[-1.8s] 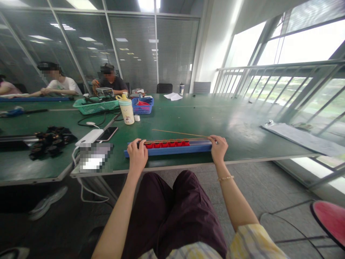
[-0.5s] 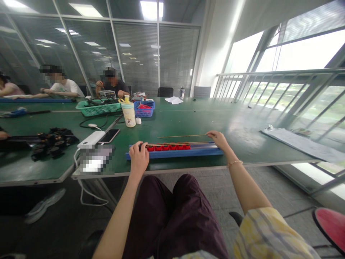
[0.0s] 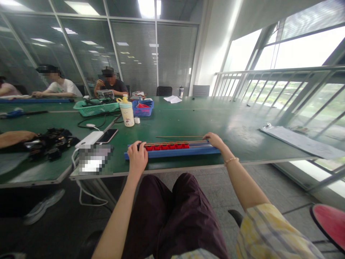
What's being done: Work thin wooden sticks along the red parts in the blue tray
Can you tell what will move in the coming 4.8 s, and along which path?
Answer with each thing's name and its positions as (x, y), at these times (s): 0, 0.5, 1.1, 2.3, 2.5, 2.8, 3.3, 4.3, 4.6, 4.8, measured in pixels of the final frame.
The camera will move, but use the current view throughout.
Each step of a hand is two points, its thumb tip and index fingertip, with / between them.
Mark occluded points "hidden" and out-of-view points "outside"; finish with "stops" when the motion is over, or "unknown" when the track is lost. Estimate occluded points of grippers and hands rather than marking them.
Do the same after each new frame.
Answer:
thin wooden stick: (168, 142) (168, 142) (168, 142) (173, 142) (173, 142) (175, 142) (177, 141) (183, 140) stops
right hand: (209, 139)/(203, 140) (205, 140)/(201, 141) (205, 138)/(201, 141) (204, 140)/(203, 141) (202, 140)/(201, 142) (204, 140)/(201, 140) (207, 139)/(201, 139) (215, 137)/(210, 135) (216, 137)/(211, 139) (218, 137)/(213, 139)

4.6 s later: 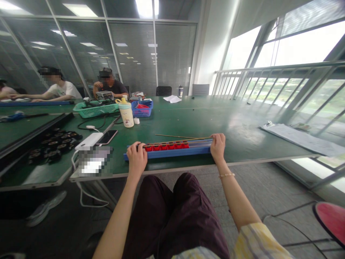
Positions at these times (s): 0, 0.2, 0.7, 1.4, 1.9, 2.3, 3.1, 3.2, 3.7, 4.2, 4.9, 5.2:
right hand: (215, 137)/(210, 138) (216, 137)/(212, 139) (223, 137)/(218, 140) (223, 138)/(219, 138) (217, 137)/(213, 136) (212, 136)/(211, 135) (206, 138)/(203, 139) (206, 138)/(203, 139) (202, 139)/(202, 140) (204, 137)/(200, 139) stops

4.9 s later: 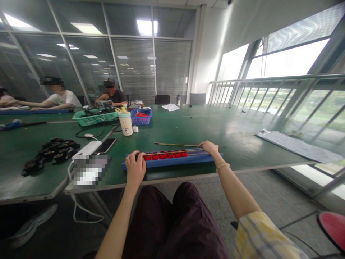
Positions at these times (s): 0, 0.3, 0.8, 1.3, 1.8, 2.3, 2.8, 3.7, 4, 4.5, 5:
thin wooden stick: (163, 152) (163, 152) (163, 152) (163, 152) (163, 152) (163, 152) (163, 152) (168, 152) (171, 150) (174, 150) (176, 150)
right hand: (204, 146)/(198, 147) (204, 146)/(198, 147) (204, 146)/(199, 146) (205, 146)/(198, 146) (204, 146)/(198, 146) (209, 142)/(203, 142) (208, 145)/(204, 146) (202, 146)/(202, 150) (204, 147)/(203, 146) (205, 145)/(202, 147) (206, 144)/(206, 150)

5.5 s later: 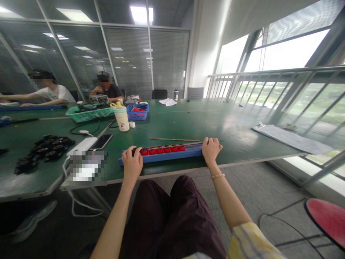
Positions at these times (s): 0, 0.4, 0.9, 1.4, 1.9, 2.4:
thin wooden stick: (176, 145) (180, 144) (182, 139) (178, 141) (174, 141) (173, 141)
right hand: (207, 139)/(206, 143) (213, 139)/(210, 143) (214, 138)/(212, 141) (209, 137)/(211, 140) (199, 139)/(202, 142) (197, 140)/(196, 141)

